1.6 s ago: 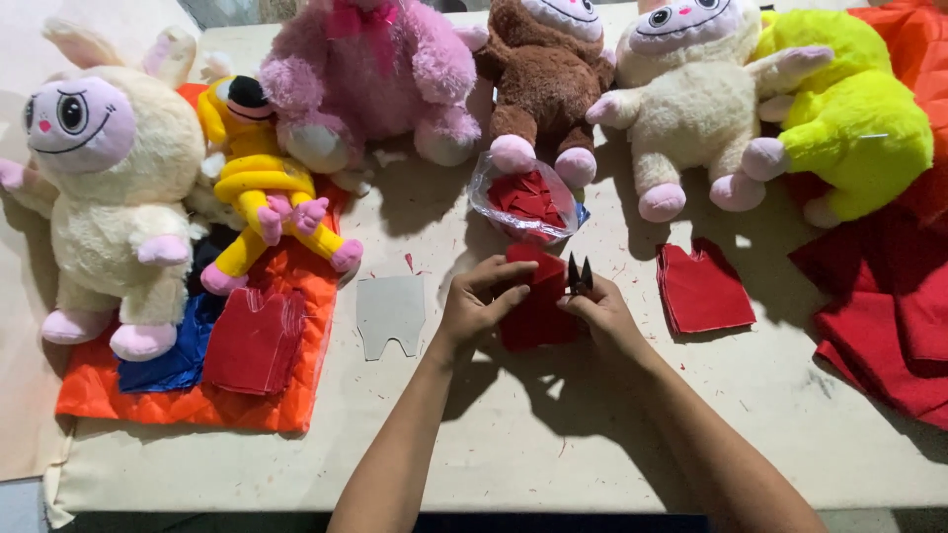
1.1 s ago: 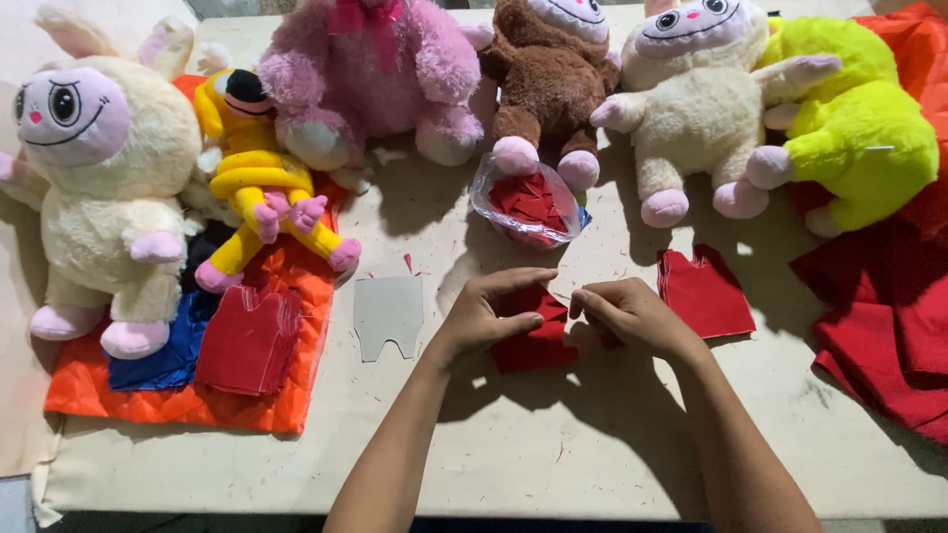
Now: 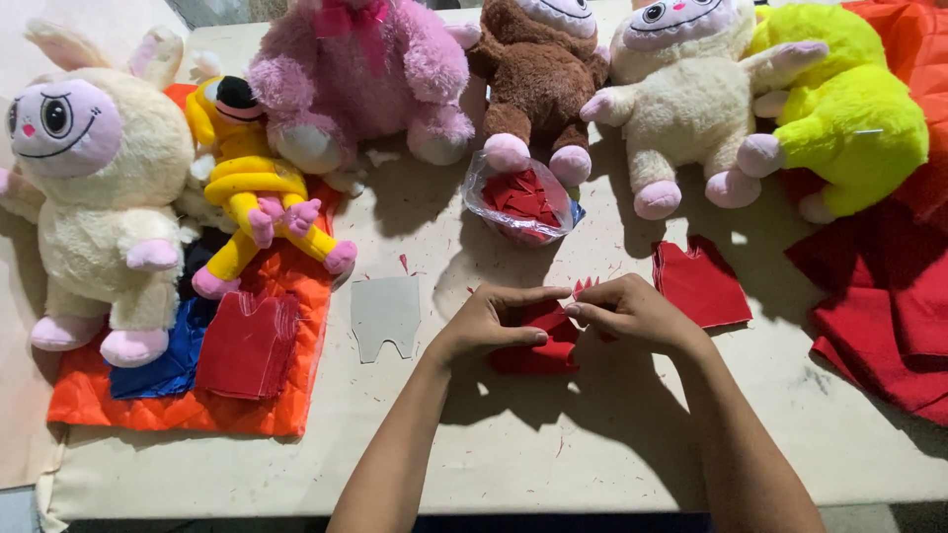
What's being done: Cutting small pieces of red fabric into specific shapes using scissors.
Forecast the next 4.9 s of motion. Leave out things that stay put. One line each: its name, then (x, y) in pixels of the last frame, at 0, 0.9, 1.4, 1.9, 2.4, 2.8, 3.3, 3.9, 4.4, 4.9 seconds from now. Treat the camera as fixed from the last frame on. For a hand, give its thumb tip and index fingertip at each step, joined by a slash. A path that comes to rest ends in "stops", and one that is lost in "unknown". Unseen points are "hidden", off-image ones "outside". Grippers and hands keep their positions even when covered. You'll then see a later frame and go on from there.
small red fabric piece: (536, 343) (536, 346) (540, 350) (539, 349) (537, 352) (537, 354) (521, 300) (527, 306) (526, 314) (536, 338)
black thread snip scissors: (587, 321) (587, 323) hidden hidden hidden hidden (570, 325) (585, 284) (581, 280) (572, 283)
left hand: (550, 343)/(565, 293) (550, 343)/(565, 288) (552, 347)/(569, 292) (551, 344)/(567, 286) (549, 346)/(565, 289) (547, 343)/(561, 280) (535, 297)/(516, 191) (538, 286)/(528, 217) (519, 295)/(507, 292) (531, 306)/(544, 282)
right hand: (575, 310)/(570, 326) (575, 314)/(583, 338) (572, 318)/(587, 339) (570, 317)/(580, 335) (552, 315)/(569, 337) (548, 314)/(559, 334) (561, 314)/(556, 332) (554, 305)/(555, 305) (545, 297)/(553, 294) (538, 305)/(534, 295)

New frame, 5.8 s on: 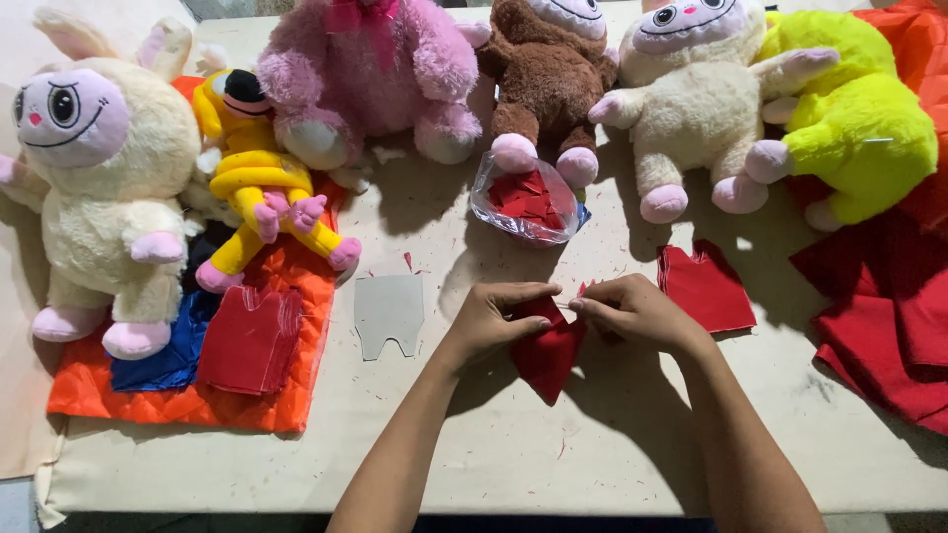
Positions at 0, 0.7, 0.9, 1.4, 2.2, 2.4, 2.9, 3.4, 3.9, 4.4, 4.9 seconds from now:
left hand: (551, 324)/(554, 284) (557, 334)/(562, 293) (555, 333)/(563, 298) (551, 337)/(561, 293) (554, 331)/(563, 290) (552, 330)/(560, 291) (555, 343)/(565, 295) (550, 336)/(559, 283) stops
right hand: (574, 304)/(580, 328) (569, 313)/(574, 329) (572, 309)/(578, 329) (566, 312)/(570, 330) (565, 306)/(569, 324) (570, 306)/(574, 326) (571, 314)/(580, 335) (574, 310)/(578, 333) (566, 310)/(574, 330) (567, 310)/(576, 331) (556, 311)/(570, 331)

